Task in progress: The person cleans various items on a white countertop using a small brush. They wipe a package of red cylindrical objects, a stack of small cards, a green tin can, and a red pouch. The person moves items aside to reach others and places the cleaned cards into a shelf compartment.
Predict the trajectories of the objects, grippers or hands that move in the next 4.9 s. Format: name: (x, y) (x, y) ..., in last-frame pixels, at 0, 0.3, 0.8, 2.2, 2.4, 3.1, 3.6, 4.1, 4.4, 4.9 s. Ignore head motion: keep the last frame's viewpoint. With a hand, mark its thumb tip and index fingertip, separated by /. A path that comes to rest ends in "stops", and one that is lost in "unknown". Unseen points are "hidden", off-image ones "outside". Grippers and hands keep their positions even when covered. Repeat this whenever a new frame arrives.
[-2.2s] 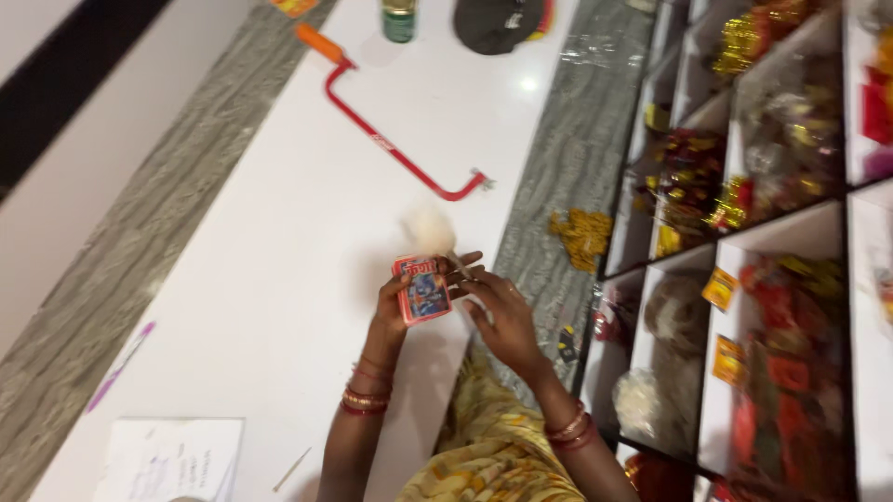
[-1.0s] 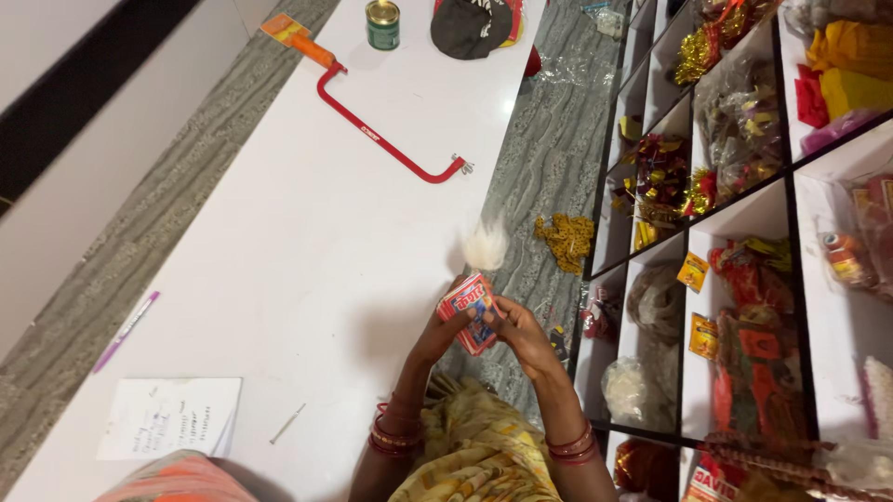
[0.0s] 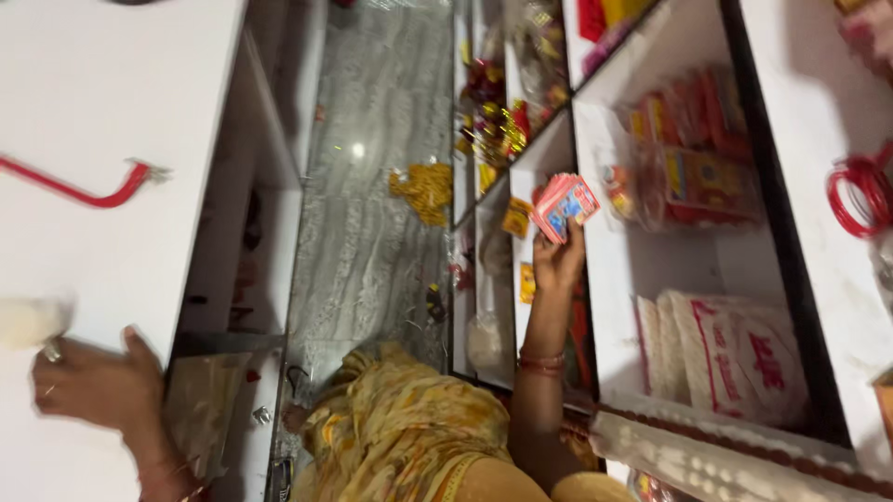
small white fluffy brush: (36, 328) (61, 323) (98, 316) (337, 303) (354, 245) (236, 98) (96, 33) (99, 159) (66, 244) (116, 296)
stack of small red and blue cards: (564, 206) (584, 215) (682, 243) hidden hidden hidden hidden hidden hidden hidden
green tin can with gold lid: (17, 6) (17, 6) (17, 6) (17, 6) (17, 6) (17, 6) (63, 36) (94, 184) (21, 307) (33, 361)
left hand: (131, 351)/(64, 353) (115, 330)/(41, 336) (175, 324)/(117, 333) (287, 353)/(307, 336) (210, 358)/(223, 339) (139, 357)/(142, 344) (169, 349)/(175, 342) (124, 266)/(5, 257) (101, 316)/outside (106, 362)/(28, 352)
right hand: (572, 218)/(568, 209) (591, 229)/(591, 222) (633, 238)/(618, 225) (331, 314)/(336, 302) (357, 252)/(348, 250) (224, 116)/(219, 108) (97, 68)/(104, 28) (123, 185)/(118, 191) (84, 249)/(82, 239) (161, 279)/(130, 272)

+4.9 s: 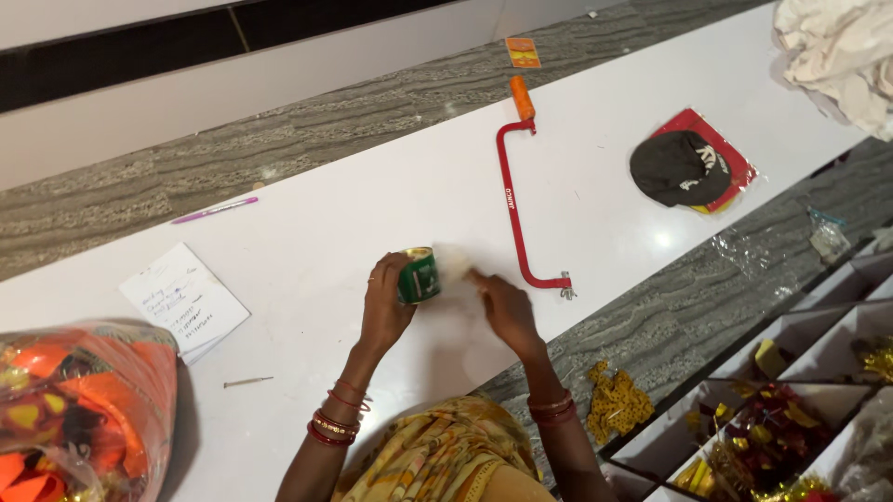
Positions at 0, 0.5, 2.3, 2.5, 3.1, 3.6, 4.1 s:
small white fluffy brush: (458, 268) (593, 244) (704, 194) (690, 205) (653, 178) (791, 200) (660, 169)
green tin can with gold lid: (417, 276) (401, 269) hidden (284, 249) stops
red pouch in clear plastic: (712, 146) (712, 146) (679, 199) (676, 193) (620, 166) (432, 245) (413, 276)
yellow and white cap: hidden hidden (704, 170) (704, 170) (704, 170) (704, 170) (668, 184)
right hand: (489, 289)/(481, 266) (577, 281)/(588, 260) (653, 204)/(679, 191) (658, 217)/(679, 203) (623, 208)/(635, 195) (798, 258)/(792, 224) (629, 191)/(635, 186)

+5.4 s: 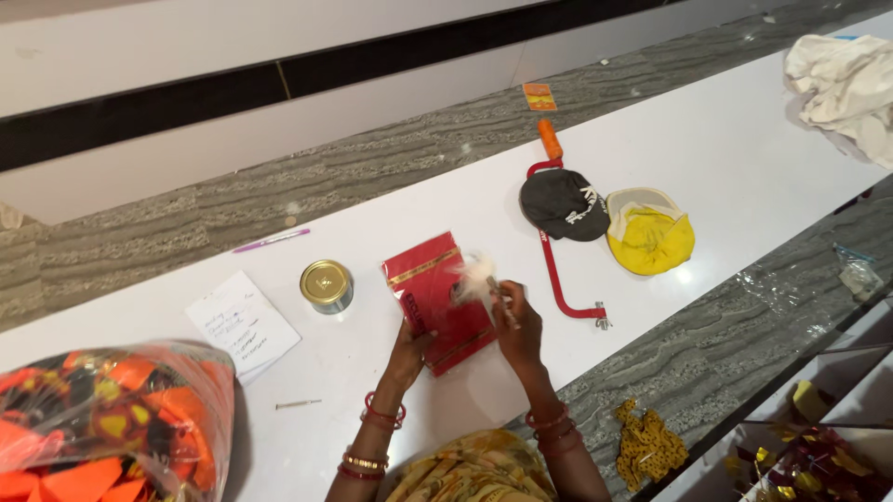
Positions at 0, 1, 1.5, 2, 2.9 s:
small white fluffy brush: (481, 279) (523, 273) (525, 290) hidden hidden
red pouch in clear plastic: (441, 301) (428, 308) (445, 329) (449, 323) (454, 317)
left hand: (435, 335)/(428, 302) (399, 303)/(402, 303) (443, 378)/(443, 340) (434, 383)/(437, 374) (431, 319)/(427, 318)
right hand: (495, 298)/(497, 286) (532, 309)/(524, 293) (541, 313)/(533, 301) (504, 348)/(504, 330) (513, 340)/(519, 308)

